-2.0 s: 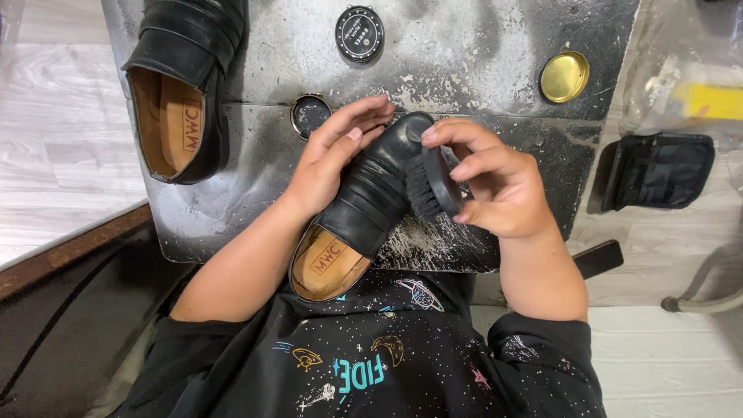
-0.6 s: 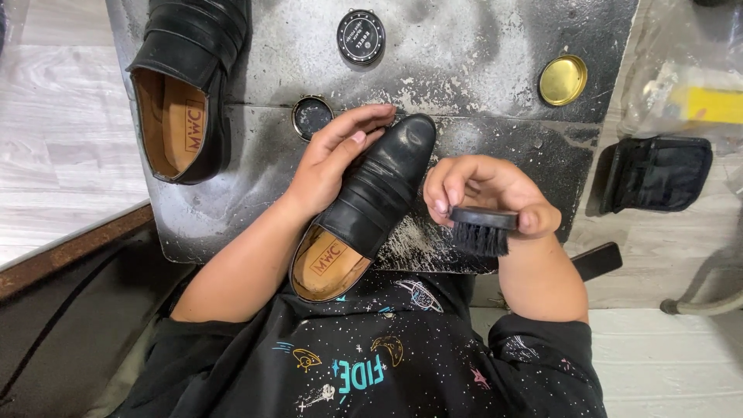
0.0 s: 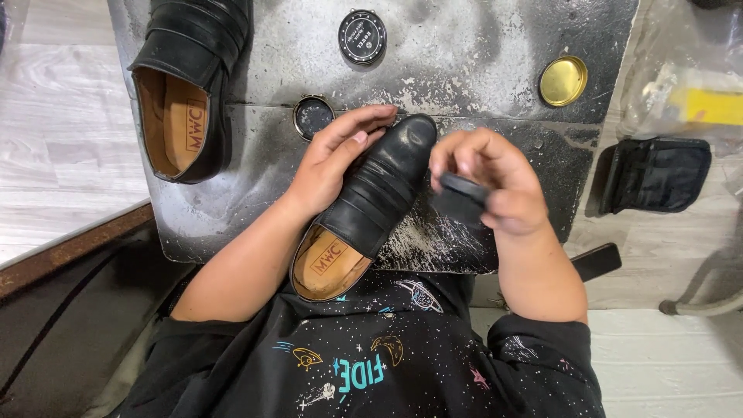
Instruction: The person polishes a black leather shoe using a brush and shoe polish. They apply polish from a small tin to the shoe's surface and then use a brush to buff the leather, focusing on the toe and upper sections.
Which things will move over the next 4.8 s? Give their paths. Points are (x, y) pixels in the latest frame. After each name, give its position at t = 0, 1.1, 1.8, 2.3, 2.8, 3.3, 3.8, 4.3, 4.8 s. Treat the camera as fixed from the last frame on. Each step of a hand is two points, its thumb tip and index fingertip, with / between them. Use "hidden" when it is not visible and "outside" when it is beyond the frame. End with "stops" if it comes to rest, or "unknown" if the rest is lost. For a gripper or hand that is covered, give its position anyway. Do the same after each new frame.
black oval shoe brush: (462, 197) (392, 194) (410, 177) (404, 187) (434, 143) (441, 133) (407, 192) (429, 158) (441, 138)
left hand: (366, 131)/(389, 108) (360, 132)/(377, 90) (360, 163)/(384, 95) (359, 161)/(385, 96) (365, 162)/(381, 91) (369, 161)/(379, 92) (367, 163)/(382, 96) stops
right hand: (478, 214)/(466, 172) (375, 214)/(374, 189) (390, 197)/(390, 173) (386, 210)/(381, 183) (413, 163)/(413, 126) (423, 149)/(423, 108) (395, 219)/(388, 182) (408, 183)/(401, 145) (418, 158)/(424, 109)

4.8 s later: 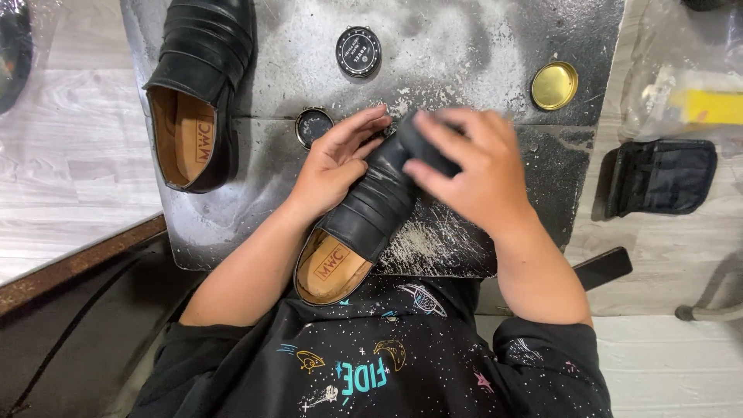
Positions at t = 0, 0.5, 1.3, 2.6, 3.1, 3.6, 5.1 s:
black oval shoe brush: (433, 143) (398, 202) (412, 163) (423, 165) (425, 167) (424, 168) (436, 149)
left hand: (369, 166)/(380, 108) (365, 165)/(376, 103) (367, 166)/(379, 114) (388, 167)/(399, 138) (391, 168)/(399, 137) (389, 170)/(398, 137) (368, 139)/(387, 106)
right hand: (412, 162)/(416, 115) (385, 230)/(377, 191) (393, 192)/(390, 154) (739, 403)/outside unknown

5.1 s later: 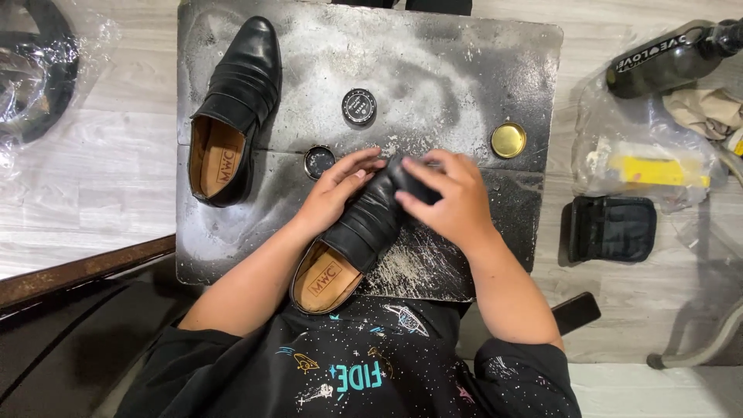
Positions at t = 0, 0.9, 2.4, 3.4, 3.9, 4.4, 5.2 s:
black oval shoe brush: (416, 180) (379, 216) (388, 212) (424, 169) (399, 195) (400, 197) (406, 193)
left hand: (364, 171)/(379, 149) (363, 173)/(379, 152) (363, 169)/(378, 152) (373, 177)/(384, 153) (372, 181)/(372, 138) (370, 198)/(381, 147) (377, 198)/(380, 158)
right hand: (396, 202)/(395, 172) (373, 231)/(364, 202) (380, 229)/(373, 199) (407, 189)/(407, 158) (393, 206)/(386, 181) (392, 214)/(385, 187) (396, 210)/(394, 183)

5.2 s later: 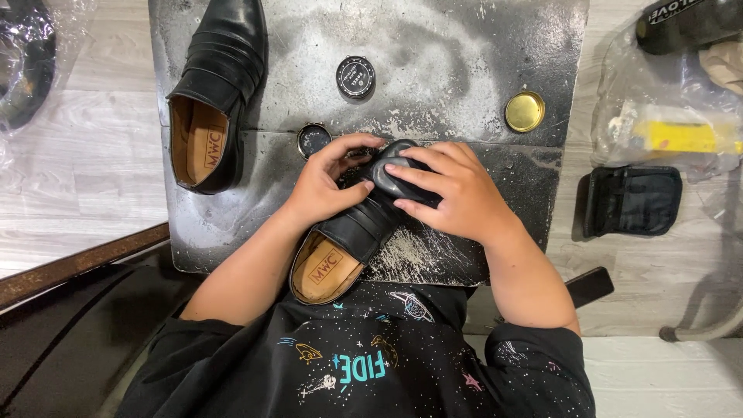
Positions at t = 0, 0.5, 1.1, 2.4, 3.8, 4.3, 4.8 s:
black oval shoe brush: (406, 181) (407, 181) (406, 181) (406, 184) (400, 203) (393, 201) (390, 206)
left hand: (374, 186)/(377, 142) (377, 187)/(377, 150) (378, 187)/(377, 155) (374, 182)/(374, 166) (373, 193)/(372, 195) (369, 192)/(376, 193) (372, 186)/(376, 189)
right hand: (396, 200)/(392, 171) (396, 199)/(390, 169) (396, 198)/(390, 168) (394, 202)/(389, 172) (372, 204)/(380, 202) (372, 200)/(383, 200) (395, 192)/(389, 203)

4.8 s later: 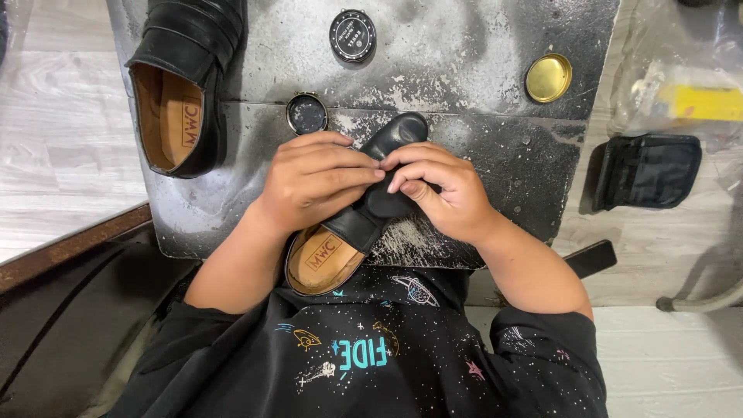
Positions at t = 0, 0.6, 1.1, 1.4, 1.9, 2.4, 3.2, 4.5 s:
black oval shoe brush: (395, 197) (396, 205) (451, 182) stops
left hand: (373, 175)/(378, 177) (374, 176)/(376, 172) (372, 166)/(372, 162) (358, 146)/(362, 140) (372, 169)/(369, 165) (357, 173)/(372, 179) (363, 182)/(378, 186) (422, 235)/(422, 231)
right hand: (400, 181)/(393, 190) (395, 177)/(385, 181) (391, 177)/(379, 172) (393, 196)/(377, 154) (408, 186)/(393, 168) (401, 207)/(416, 203) (403, 190)/(400, 194) (414, 251)/(422, 235)

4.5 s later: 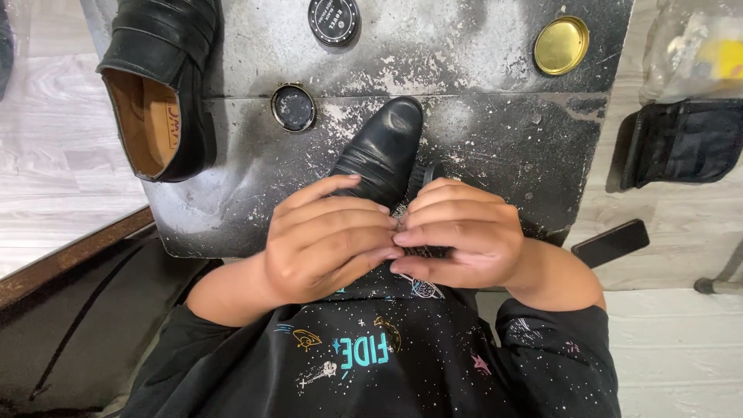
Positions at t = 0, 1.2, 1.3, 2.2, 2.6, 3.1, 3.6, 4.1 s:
left hand: (397, 243)/(396, 238) (385, 233)/(391, 237) (386, 234)/(392, 238) (374, 226)/(384, 227) (365, 247)/(363, 236) (382, 229)/(379, 219) (374, 201)/(369, 200) (371, 209)/(378, 203)
right hand: (390, 259)/(395, 245) (399, 252)/(397, 248) (400, 252)/(398, 248) (420, 252)/(415, 257) (420, 237)/(407, 243) (412, 230)/(399, 228) (401, 235)/(385, 216) (407, 247)/(394, 189)

